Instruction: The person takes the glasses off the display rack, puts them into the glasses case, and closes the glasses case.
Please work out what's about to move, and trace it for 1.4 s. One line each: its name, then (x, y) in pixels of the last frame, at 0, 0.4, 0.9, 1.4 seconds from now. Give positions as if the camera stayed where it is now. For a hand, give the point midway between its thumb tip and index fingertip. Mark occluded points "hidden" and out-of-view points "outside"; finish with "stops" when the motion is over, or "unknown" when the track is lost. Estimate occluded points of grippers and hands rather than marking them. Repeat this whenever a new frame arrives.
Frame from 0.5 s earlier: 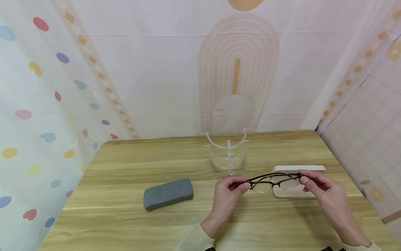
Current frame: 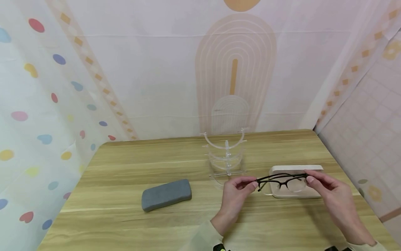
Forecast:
black-framed glasses: (283, 183) (289, 182) (294, 181) (295, 180)
left hand: (247, 181) (254, 181) (260, 179) (261, 175)
right hand: (295, 173) (299, 172) (303, 172) (304, 174)

